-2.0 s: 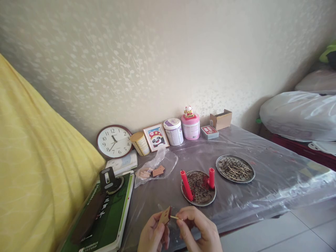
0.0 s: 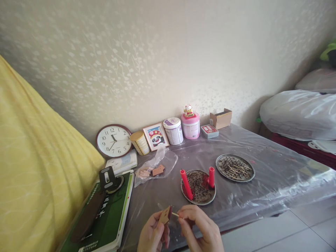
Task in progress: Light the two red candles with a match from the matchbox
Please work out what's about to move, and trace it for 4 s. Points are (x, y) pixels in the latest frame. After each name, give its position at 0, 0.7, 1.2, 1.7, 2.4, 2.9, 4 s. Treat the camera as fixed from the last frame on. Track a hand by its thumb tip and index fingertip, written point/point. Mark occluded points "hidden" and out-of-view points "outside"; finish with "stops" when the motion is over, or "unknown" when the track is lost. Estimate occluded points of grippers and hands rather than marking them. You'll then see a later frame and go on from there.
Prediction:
small brown matchbox: (165, 216) (165, 216) (165, 216) (150, 213) (129, 209) stops
wooden match: (175, 214) (174, 218) (174, 219) (174, 207) (178, 204) stops
right hand: (183, 219)/(179, 221) (182, 221)/(178, 224) (182, 224)/(179, 226) (179, 205)/(177, 209) (184, 200)/(183, 209) (185, 199)/(184, 207) (183, 204)/(178, 205)

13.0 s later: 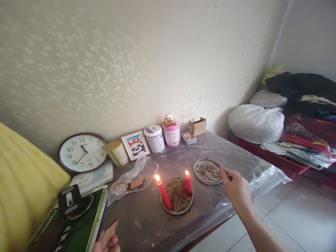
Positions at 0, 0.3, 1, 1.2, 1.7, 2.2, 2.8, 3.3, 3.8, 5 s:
small brown matchbox: hidden (125, 233) (144, 241) (141, 238) (142, 239) (143, 239) (146, 237) (149, 235) (148, 249) hidden
right hand: (221, 170)/(218, 170) (179, 206)/(178, 210) (142, 244)/(139, 247) (146, 238)/(144, 227) (148, 237)/(145, 229) (150, 230)/(146, 227) (156, 248)/(148, 230) (159, 242)/(152, 226) (156, 245)/outside (154, 223)/(157, 232)

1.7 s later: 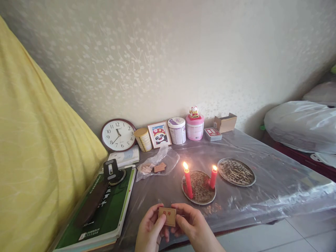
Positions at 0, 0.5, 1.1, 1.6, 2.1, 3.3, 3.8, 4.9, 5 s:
small brown matchbox: (167, 216) (168, 216) (170, 216) (174, 215) (173, 226) hidden (174, 216) stops
wooden match: hidden hidden hidden hidden hidden (181, 208) (189, 199) (186, 204) (186, 204)
left hand: (166, 212)/(164, 206) (168, 214)/(165, 208) (158, 209)/(162, 207) (173, 221)/(167, 205) (187, 231)/(180, 220) (193, 247)/(189, 218) (177, 218)/(177, 214) (172, 224)/(179, 209) (173, 226)/(179, 209)
right hand: (174, 216)/(169, 209) (176, 211)/(171, 208) (180, 228)/(172, 210) (183, 223)/(177, 208) (180, 225)/(177, 237) (181, 206)/(182, 214) (190, 198)/(189, 205) (187, 200)/(186, 211) (187, 201)/(186, 212)

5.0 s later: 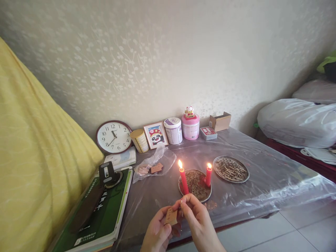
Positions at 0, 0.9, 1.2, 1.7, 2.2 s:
small brown matchbox: (171, 216) (171, 218) (165, 213) (160, 210) (155, 207)
left hand: (168, 224)/(175, 208) (169, 226)/(175, 208) (158, 220)/(169, 205) (149, 220)/(163, 204) (144, 215)/(158, 202)
right hand: (182, 199)/(182, 210) (182, 200)/(180, 210) (183, 197)/(184, 203) (180, 199)/(179, 201) (179, 203)/(172, 200)

